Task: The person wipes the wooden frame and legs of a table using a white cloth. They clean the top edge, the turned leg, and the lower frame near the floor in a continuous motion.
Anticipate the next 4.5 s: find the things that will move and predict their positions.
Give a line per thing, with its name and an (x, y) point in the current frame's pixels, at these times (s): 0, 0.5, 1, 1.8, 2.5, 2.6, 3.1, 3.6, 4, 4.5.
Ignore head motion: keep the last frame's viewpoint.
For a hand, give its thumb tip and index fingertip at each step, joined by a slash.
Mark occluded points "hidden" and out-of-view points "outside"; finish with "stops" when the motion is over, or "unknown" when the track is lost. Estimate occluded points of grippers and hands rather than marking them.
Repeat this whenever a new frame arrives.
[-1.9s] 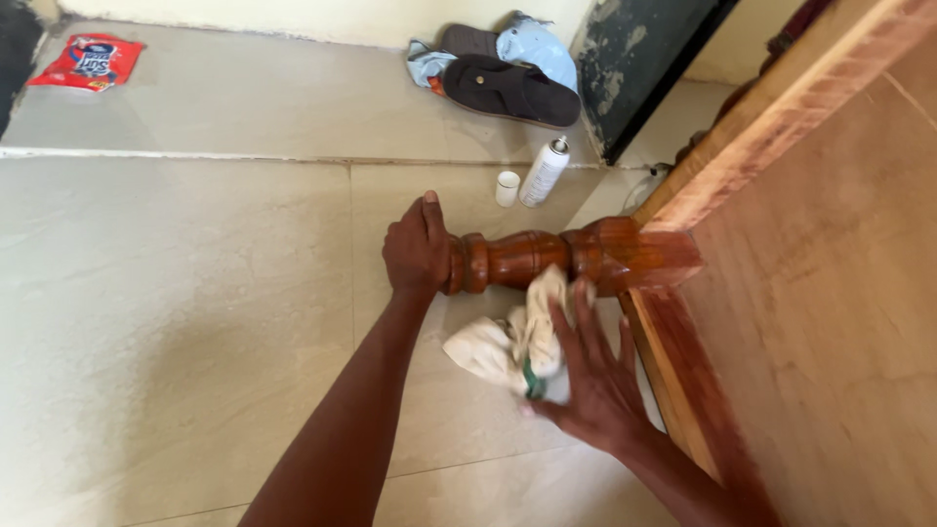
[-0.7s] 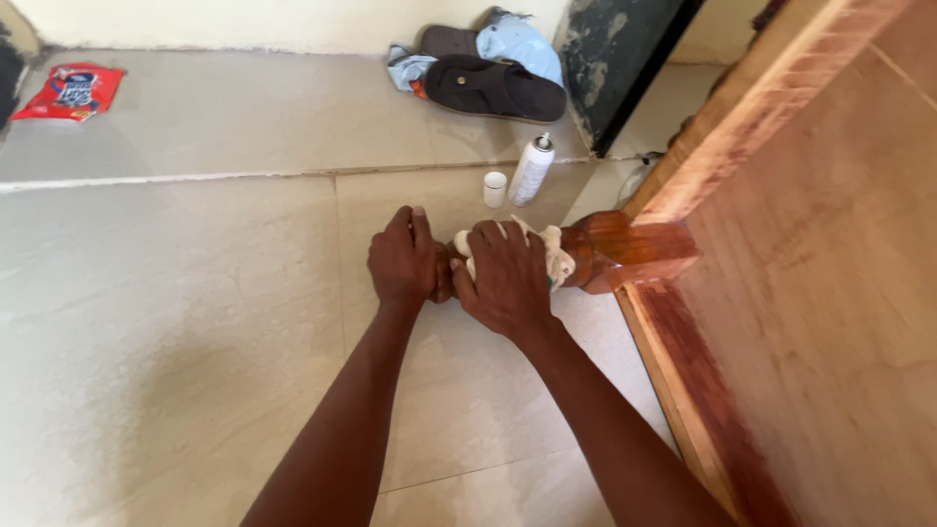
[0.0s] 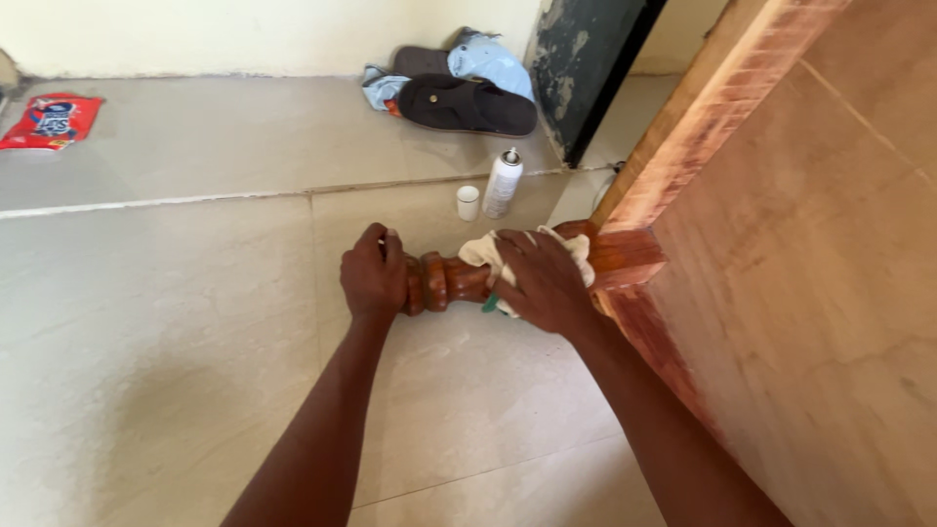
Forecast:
white cloth with green trim: (524, 263) (595, 295) (624, 256) (620, 271) (622, 279) (627, 281) (632, 304) (629, 308) (624, 314) (583, 275)
left hand: (394, 232)/(394, 241) (396, 233)/(395, 242) (393, 234)/(390, 238) (529, 303)/(522, 254) (531, 302)/(524, 244) (529, 302)/(524, 243) (531, 302)/(525, 242) (530, 302)/(522, 243) (533, 307)/(519, 261) (533, 305)/(520, 260)
right hand: (495, 284)/(500, 238) (603, 329)/(579, 279) (617, 244)/(642, 229) (609, 299)/(637, 239) (619, 300)/(645, 249) (618, 311)/(651, 261) (609, 307)/(625, 295) (605, 310)/(613, 295) (594, 315)/(600, 301) (567, 308)/(578, 260)

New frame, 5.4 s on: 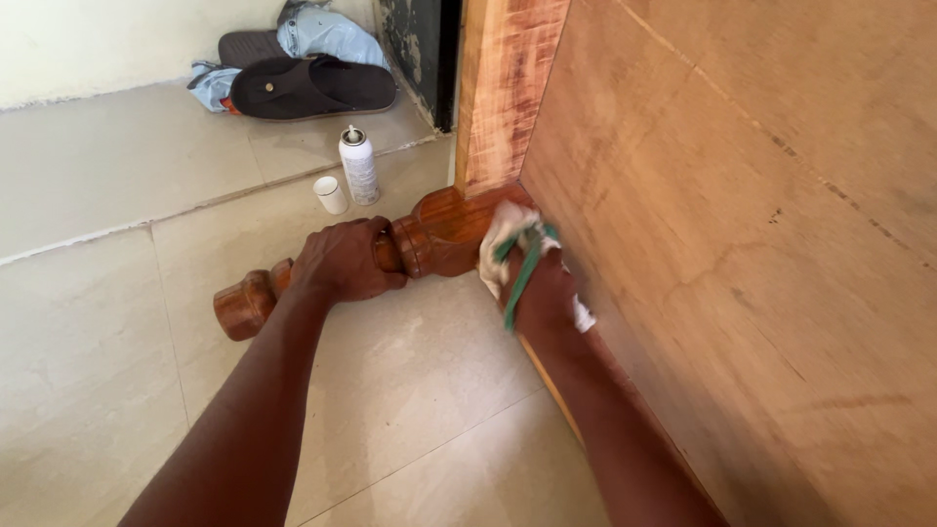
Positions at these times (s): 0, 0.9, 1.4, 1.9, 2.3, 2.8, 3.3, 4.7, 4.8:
white cloth with green trim: (521, 255) (403, 339) (509, 213) (475, 209) (487, 232) (539, 290) (534, 296) (629, 408) (621, 404)
left hand: (403, 286)/(388, 240) (407, 282)/(387, 245) (405, 288)/(388, 247) (406, 284)/(388, 240) (402, 295)/(387, 231) (411, 301)/(391, 235) (413, 328)/(414, 271) (484, 339)/(522, 288) (476, 337)/(511, 280)
right hand: (494, 284)/(504, 257) (404, 324)/(405, 300) (484, 249)/(498, 202) (490, 258)/(468, 203) (513, 282)/(489, 233) (532, 362)/(547, 300) (540, 358)/(543, 303) (611, 497)/(639, 422) (586, 486)/(624, 414)

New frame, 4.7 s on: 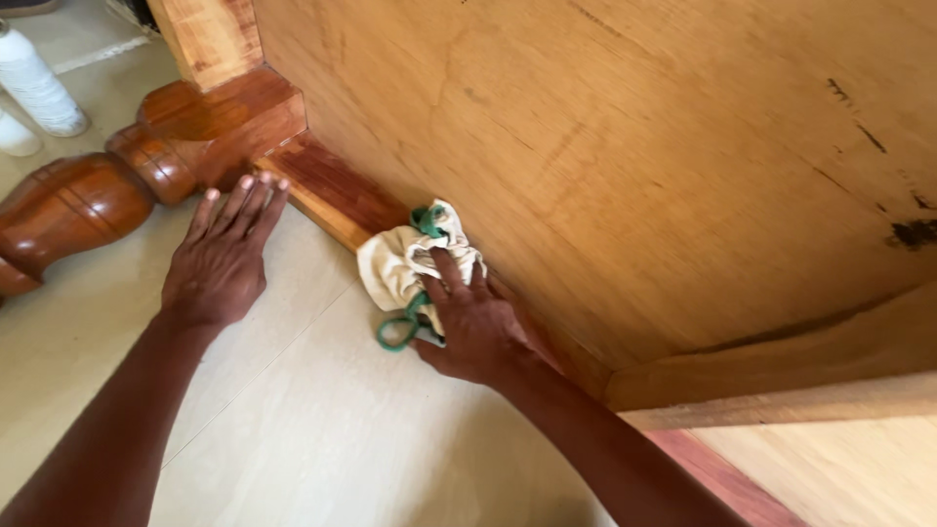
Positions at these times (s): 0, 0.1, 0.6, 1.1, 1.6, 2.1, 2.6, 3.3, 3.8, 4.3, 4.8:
white cloth with green trim: (417, 266) (408, 265) (294, 134) (319, 184) (325, 187) (290, 151) (299, 145) (335, 201) (381, 233) (439, 277) (439, 269)
left hand: (257, 249)/(278, 180) (250, 252)/(266, 177) (241, 244)/(240, 179) (238, 250)/(242, 183) (236, 245)/(242, 180) (236, 241)/(240, 185) (232, 247)/(235, 196) (268, 239)/(256, 182) (270, 227)/(257, 175) (269, 223)/(255, 169) (399, 281)/(367, 211)
right hand: (419, 346)/(430, 276) (395, 346)/(414, 273) (261, 218)/(269, 149) (295, 230)/(324, 193) (312, 237)/(332, 213) (261, 182)/(294, 178) (280, 188)/(308, 187) (307, 242)/(331, 220) (386, 293)/(383, 263) (446, 336)/(437, 292) (446, 325)/(438, 283)

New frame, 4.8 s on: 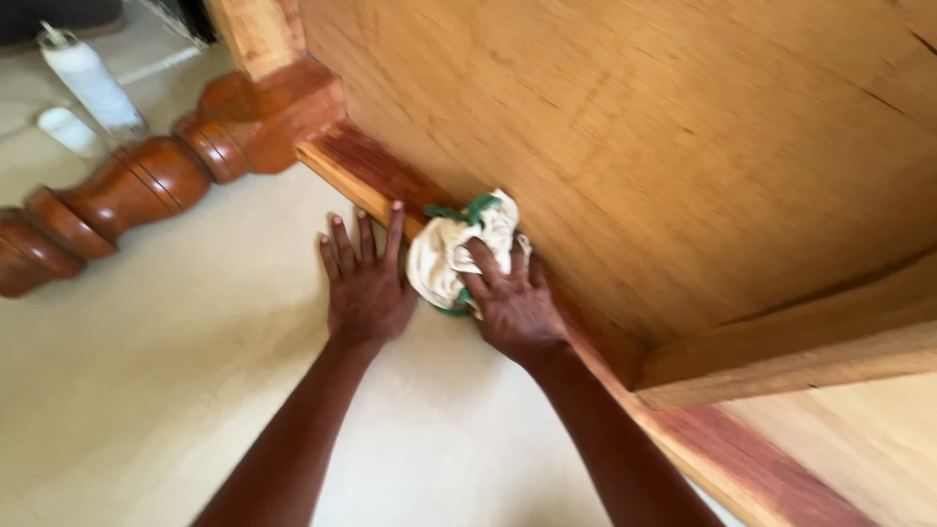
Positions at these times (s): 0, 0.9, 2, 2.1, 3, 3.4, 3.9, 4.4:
white cloth with green trim: (463, 250) (450, 236) (457, 225) (489, 255) (525, 283) (512, 262) (560, 308) (549, 274)
left hand: (424, 262)/(393, 193) (410, 262)/(374, 194) (413, 263)/(362, 199) (415, 253)/(364, 196) (418, 257)/(369, 199) stops
right hand: (470, 305)/(462, 264) (445, 279)/(452, 243) (451, 281)/(452, 243) (487, 313)/(485, 268) (520, 340)/(523, 301) (490, 309)/(510, 278) (552, 364)/(555, 320) (550, 284)/(561, 263)

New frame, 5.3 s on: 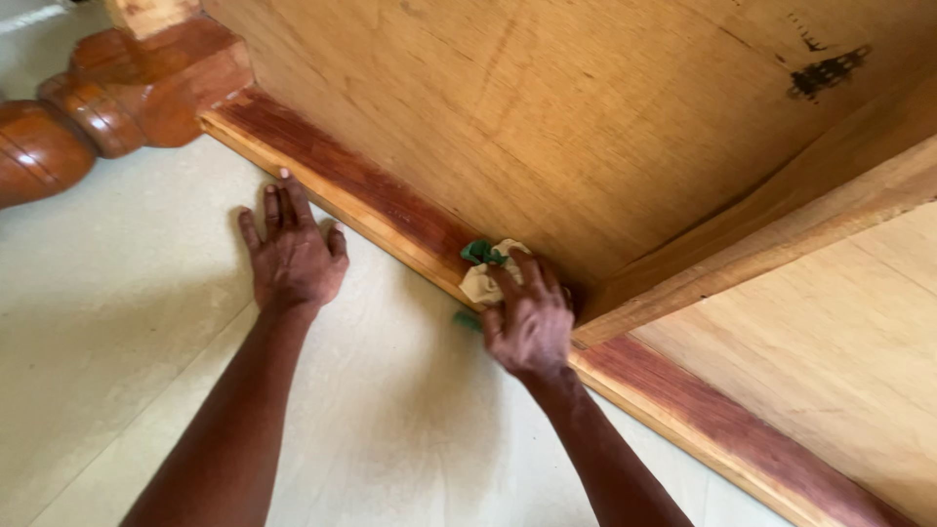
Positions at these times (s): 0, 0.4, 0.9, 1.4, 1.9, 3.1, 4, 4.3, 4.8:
white cloth with green trim: (498, 278) (480, 259) (456, 249) (541, 331) (651, 367) (658, 366) (668, 380) (663, 383) (657, 381)
left hand: (337, 227)/(279, 171) (342, 229)/(284, 174) (329, 227)/(310, 167) (489, 316)/(499, 271) (577, 365)/(567, 280) (561, 362)/(548, 299) (574, 366)/(573, 295) (563, 368)/(567, 296) (554, 366)/(565, 295)
right hand: (468, 291)/(494, 257) (453, 260)/(451, 221) (419, 238)/(430, 225) (495, 346)/(500, 334) (605, 353)/(611, 324) (612, 356)/(611, 337) (619, 361)/(624, 342) (618, 357)/(620, 339) (615, 351)/(616, 331)

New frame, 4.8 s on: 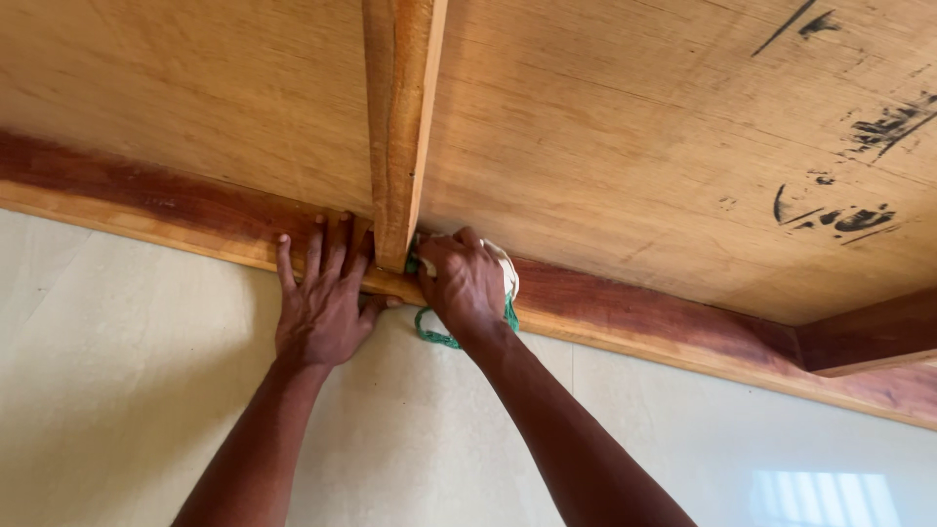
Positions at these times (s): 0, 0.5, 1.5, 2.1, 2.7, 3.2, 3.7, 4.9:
white cloth with green trim: (471, 283) (569, 305) (658, 324) (652, 315) (644, 314) (698, 333) (574, 298) (667, 315)
left hand: (377, 305)/(360, 237) (398, 301)/(362, 235) (397, 296)/(356, 224) (510, 339)/(515, 278) (515, 330)/(514, 269) (509, 328)/(506, 265) (512, 332)/(504, 268) (532, 330)/(524, 266)
right hand: (426, 270)/(421, 252) (531, 293)/(531, 279) (633, 313)/(631, 295) (622, 302)/(622, 288) (610, 307)/(610, 283) (678, 315)/(681, 302) (524, 286)/(531, 263) (631, 306)/(622, 294)

